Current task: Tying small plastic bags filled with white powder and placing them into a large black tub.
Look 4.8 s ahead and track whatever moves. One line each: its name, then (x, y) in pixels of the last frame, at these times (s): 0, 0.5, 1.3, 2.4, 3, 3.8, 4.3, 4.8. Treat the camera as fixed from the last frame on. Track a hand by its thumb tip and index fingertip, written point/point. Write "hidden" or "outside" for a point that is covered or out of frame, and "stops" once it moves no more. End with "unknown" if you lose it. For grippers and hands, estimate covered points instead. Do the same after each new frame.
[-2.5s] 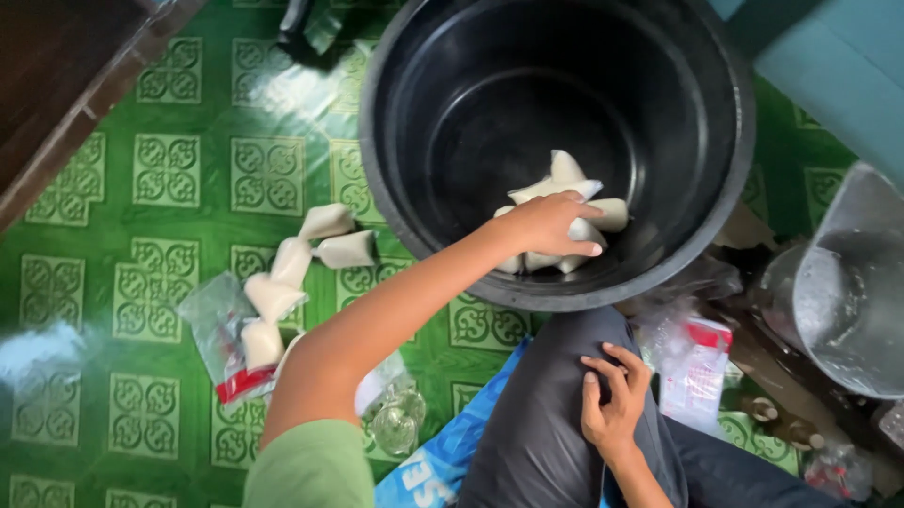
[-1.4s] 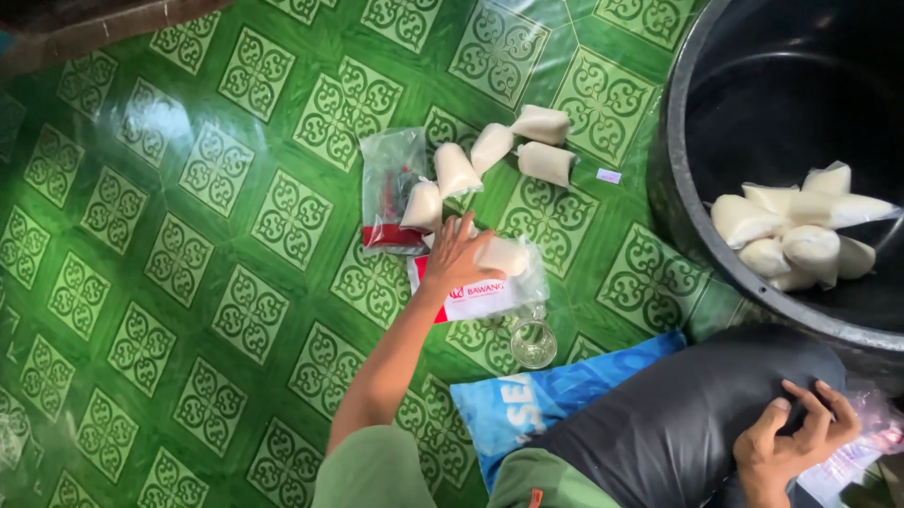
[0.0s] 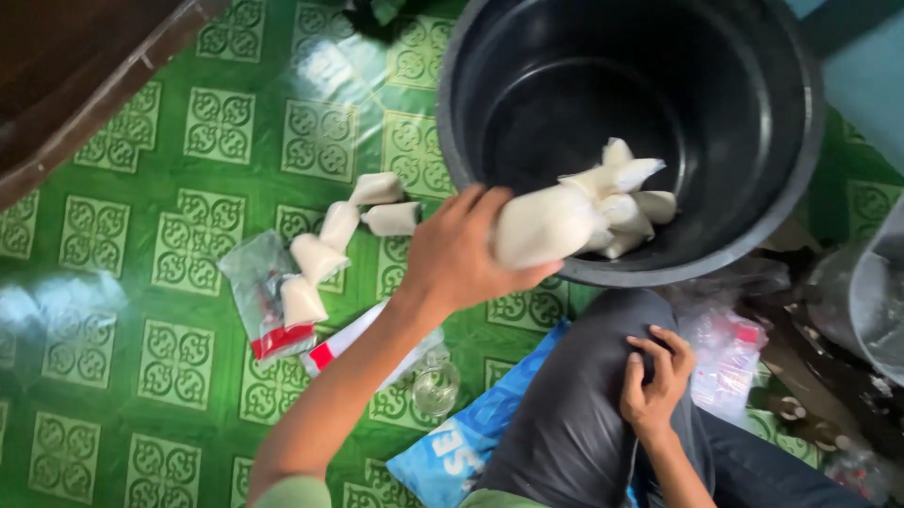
small bag of white powder: (544, 226) (646, 220) (572, 225) stops
small bag of white powder: (393, 219) (393, 219) (393, 219) (403, 227) (631, 195) (665, 211) (603, 190) (603, 190)
left hand: (552, 268)/(509, 205) (630, 246)/(633, 194) (657, 261)/(663, 233) (413, 242)/(390, 217) (625, 233)/(614, 170) (672, 220)/(639, 212) (412, 209)/(410, 202) (390, 221)/(378, 165)

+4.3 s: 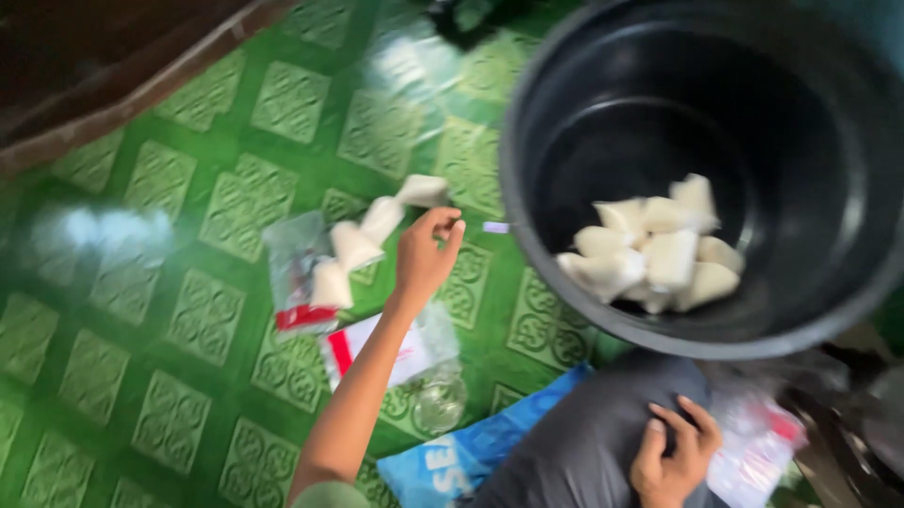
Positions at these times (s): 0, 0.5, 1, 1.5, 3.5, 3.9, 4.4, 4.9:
small bag of white powder: (424, 190) (432, 191) (443, 213) (504, 296) (650, 297) stops
small bag of white powder: (381, 219) (381, 219) (381, 219) (381, 219) (394, 214) (418, 233) (645, 282) (692, 297)
left hand: (458, 224)/(458, 216) (433, 226)/(433, 169) (451, 231)/(435, 209) (516, 318)/(514, 273) (393, 233)/(373, 215) (414, 247)/(394, 228) (632, 301)/(639, 257) (689, 306)/(697, 280)

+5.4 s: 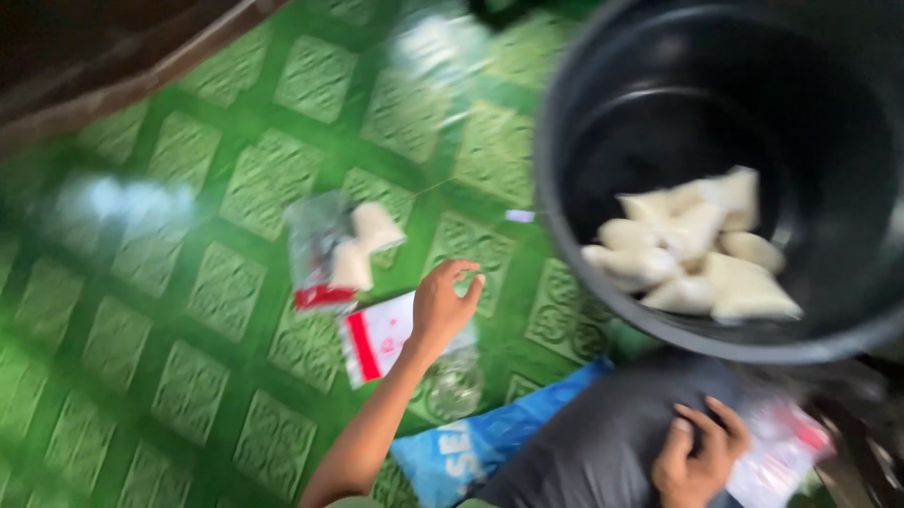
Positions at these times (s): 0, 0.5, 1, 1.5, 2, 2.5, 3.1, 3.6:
small bag of white powder: (350, 265) (354, 253) (360, 279) (533, 244) (716, 279) (700, 260) stops
left hand: (479, 279)/(476, 269) (370, 267)/(339, 247) (379, 287)/(343, 271) (539, 276)/(514, 218) (695, 285)/(726, 263) (706, 339)/(718, 333) (396, 244)/(360, 237) (396, 235)/(369, 236)

